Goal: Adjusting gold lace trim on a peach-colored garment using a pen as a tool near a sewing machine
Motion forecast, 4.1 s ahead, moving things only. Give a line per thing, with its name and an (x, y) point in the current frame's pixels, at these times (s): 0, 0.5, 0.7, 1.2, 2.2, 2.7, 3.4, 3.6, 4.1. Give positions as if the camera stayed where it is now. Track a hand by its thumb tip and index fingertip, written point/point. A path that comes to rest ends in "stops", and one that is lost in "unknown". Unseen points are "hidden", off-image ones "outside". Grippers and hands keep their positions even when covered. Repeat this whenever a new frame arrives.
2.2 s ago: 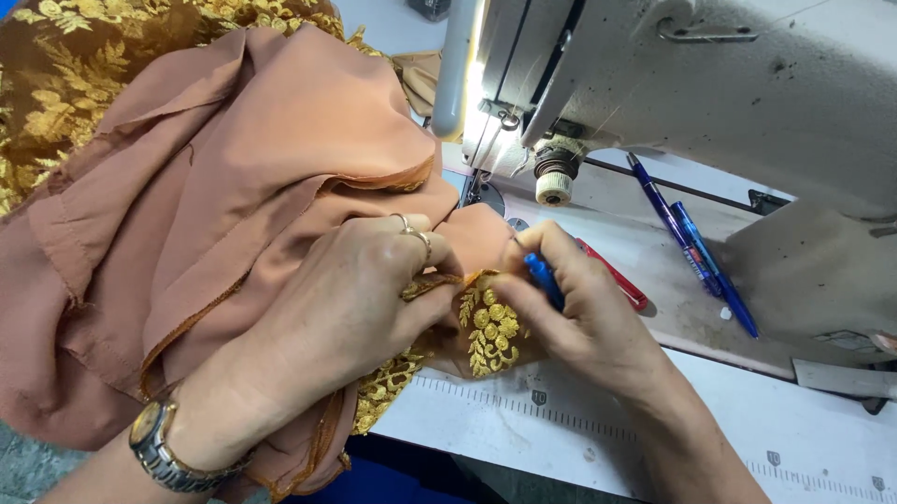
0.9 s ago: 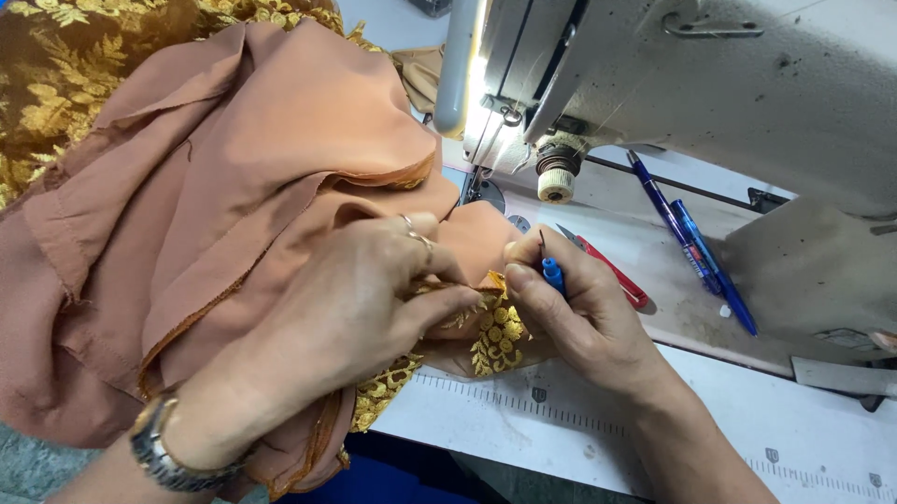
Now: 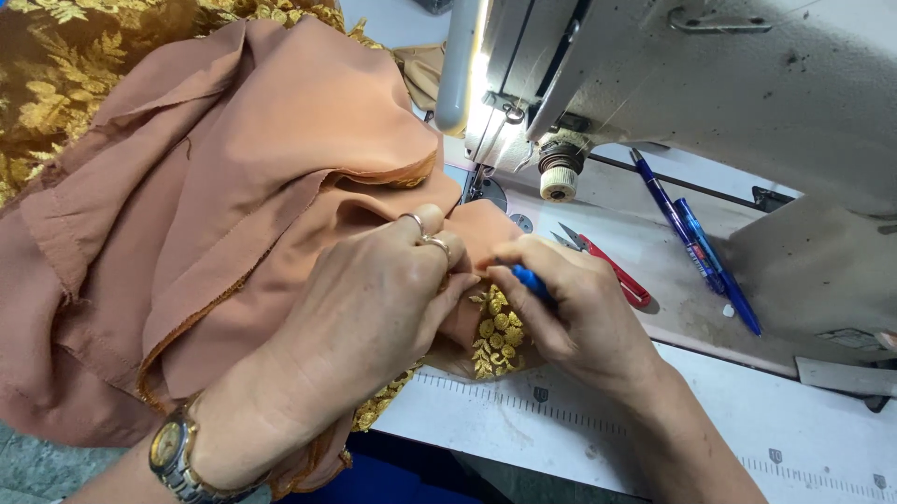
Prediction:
peach garment with gold lace: (245, 211) (242, 213) (239, 214) (243, 211) (264, 217) (271, 214) (268, 209) stops
blue-handled seam ripper: (528, 279) (554, 284) (544, 281) (586, 239) (556, 257) (537, 291) stops
left hand: (470, 281)/(446, 277) (434, 281)/(419, 269) (438, 283)/(427, 280) (394, 254)/(386, 248) (482, 270)/(481, 272) (462, 258)/(479, 266) (455, 252)/(477, 256) stops
right hand: (497, 278)/(488, 269) (513, 296)/(523, 306) (512, 293)/(512, 315) (551, 247)/(553, 275) (507, 250)/(502, 271) (508, 274)/(483, 252) (495, 273)/(474, 249) stops

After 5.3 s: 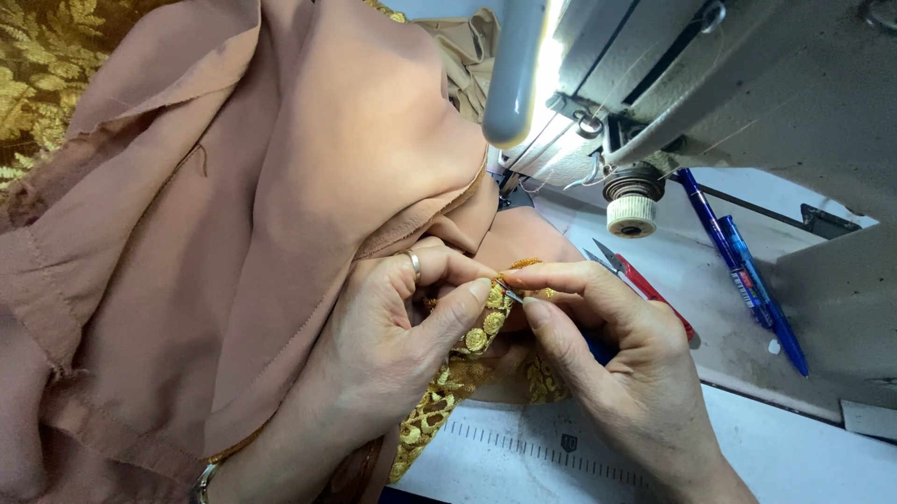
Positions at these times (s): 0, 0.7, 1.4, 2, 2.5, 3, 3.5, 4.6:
peach garment with gold lace: (259, 221) (261, 220) (262, 223) (262, 225) (263, 224) (266, 227) (264, 223) (262, 239)
blue-handled seam ripper: (583, 337) (585, 336) (586, 335) (588, 340) (588, 343) (518, 301) hidden (574, 354)
left hand: (488, 283)/(511, 293) (487, 282)/(508, 292) (497, 295)/(509, 294) (486, 281)/(500, 306) (486, 283)/(490, 316) (504, 303)/(508, 306) (489, 300)/(482, 306) (520, 352)/(518, 348)
right hand: (530, 309)/(506, 284) (531, 306)/(507, 282) (536, 304)/(512, 280) (532, 309)/(505, 283) (530, 312)/(504, 285) (532, 309)/(516, 290) (572, 299)/(536, 300) (505, 368)/(521, 369)

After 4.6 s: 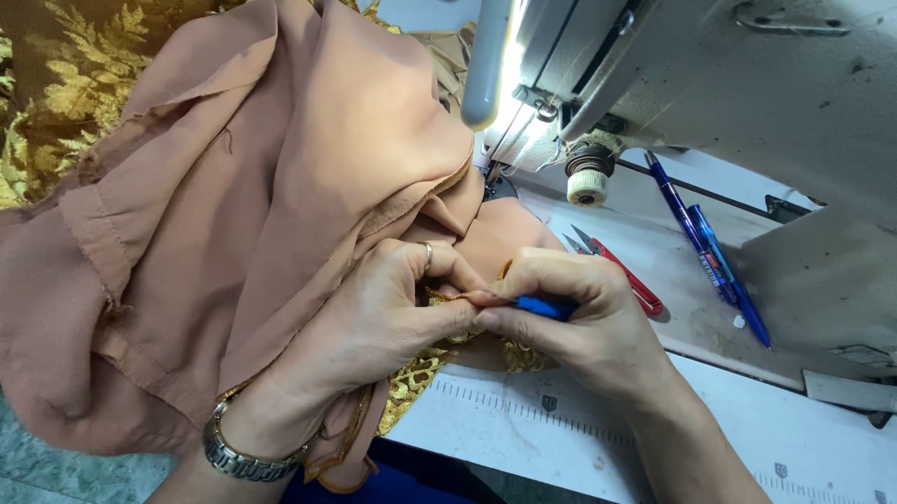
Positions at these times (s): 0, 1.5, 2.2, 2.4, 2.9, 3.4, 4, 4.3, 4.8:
blue-handled seam ripper: (537, 305) (555, 270) (547, 276) (563, 271) (551, 278) (558, 272) (560, 281) (580, 280) (543, 281)
left hand: (493, 310)/(492, 307) (495, 298)/(490, 279) (476, 307)/(450, 303) (478, 296)/(487, 290) (462, 294)/(445, 303) (477, 297)/(473, 297) (491, 301)/(467, 308) (481, 297)/(442, 312) (478, 304)/(490, 300)
right hand: (478, 318)/(492, 321) (515, 272)/(520, 280) (517, 286)/(514, 297) (525, 276)/(532, 286) (521, 283)/(523, 293) (529, 277)/(522, 287) (497, 308)/(515, 296) (524, 289)/(531, 295) (508, 289)/(512, 298)

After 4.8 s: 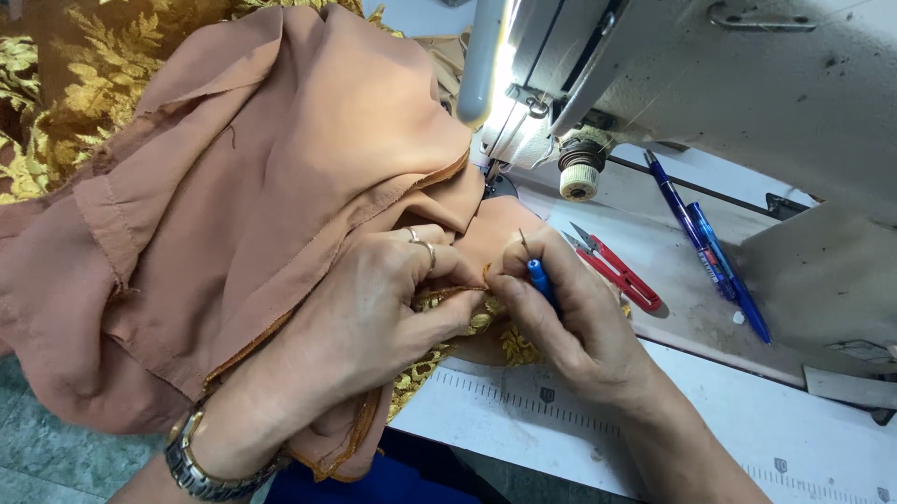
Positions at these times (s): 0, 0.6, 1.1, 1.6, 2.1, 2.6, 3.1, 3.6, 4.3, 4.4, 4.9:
peach garment with gold lace: (269, 200) (267, 201) (265, 200) (267, 199) (268, 198) (270, 199) (273, 206) (285, 199) (288, 194) stops
blue-handled seam ripper: (538, 274) (554, 264) (547, 267) (550, 263) (544, 265) (549, 268) (571, 282) (582, 255) (544, 270) (552, 260) (567, 291)
left hand: (476, 296)/(488, 293) (456, 277)/(456, 265) (498, 309)/(491, 289) (492, 296)/(486, 278) (486, 299)/(479, 288) (487, 293)/(455, 311) (482, 284)/(483, 283) (485, 239)/(491, 253) (482, 245)/(488, 248) (481, 245)/(485, 255) (476, 232)/(482, 239)
right hand: (505, 282)/(509, 291) (515, 273)/(520, 282) (516, 275)/(515, 284) (516, 271)/(524, 285) (515, 272)/(517, 287) (520, 275)/(516, 287) (507, 287)/(502, 251) (548, 237)/(538, 218) (504, 257)/(493, 229) (507, 251)/(512, 262) (522, 254)/(501, 241)

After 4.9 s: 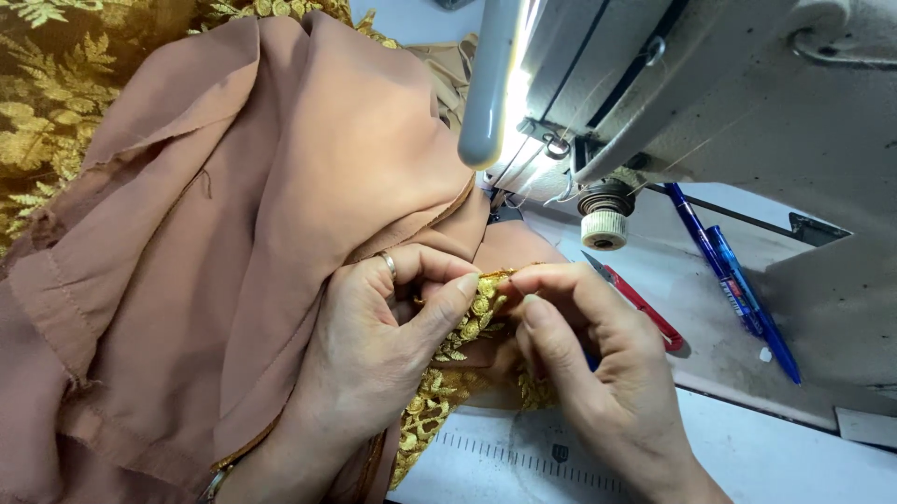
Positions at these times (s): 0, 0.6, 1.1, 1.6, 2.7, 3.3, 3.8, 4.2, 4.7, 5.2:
blue-handled seam ripper: (583, 353) (565, 348) (565, 351) (561, 351) (563, 357) stops
left hand: (477, 279)/(485, 286) (474, 280)/(486, 287) (475, 282)/(484, 287) (478, 283)/(480, 296) (476, 288)/(482, 302) (474, 291)/(481, 303) (472, 290)/(481, 300) (475, 290)/(483, 301) (472, 293)/(481, 309) (474, 288)/(486, 295)
right hand: (531, 307)/(506, 289) (510, 313)/(495, 296) (508, 317)/(494, 301) (508, 320)/(497, 305) (504, 323)/(493, 313) (504, 332)/(498, 316) (505, 331)/(498, 318) (505, 330)/(495, 314) (504, 332)/(496, 323) (511, 329)/(495, 314)

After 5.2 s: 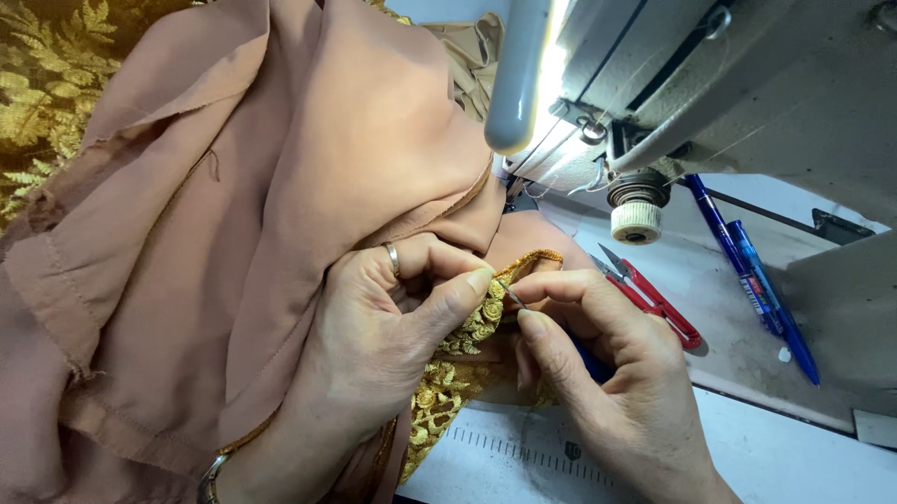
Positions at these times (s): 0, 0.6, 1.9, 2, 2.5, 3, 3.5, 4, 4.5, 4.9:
blue-handled seam ripper: (582, 353) (585, 353) (583, 361) (581, 358) (582, 355) (579, 353) (573, 343) (584, 343) (575, 277) (577, 315)
left hand: (487, 276)/(498, 284) (488, 274)/(497, 285) (490, 280)/(483, 309) (488, 281)/(484, 306) (490, 288)/(493, 305) (487, 278)/(493, 291) (486, 280)/(493, 291) (499, 294)/(494, 298) (503, 290)/(495, 297) (495, 288)/(506, 294)
right hand: (525, 320)/(508, 303) (529, 314)/(506, 303) (521, 322)/(496, 313) (518, 319)/(497, 317) (518, 318)/(499, 310) (514, 318)/(499, 321) (515, 314)/(503, 324) (526, 299)/(529, 329) (564, 288)/(564, 289) (524, 298)/(508, 282)

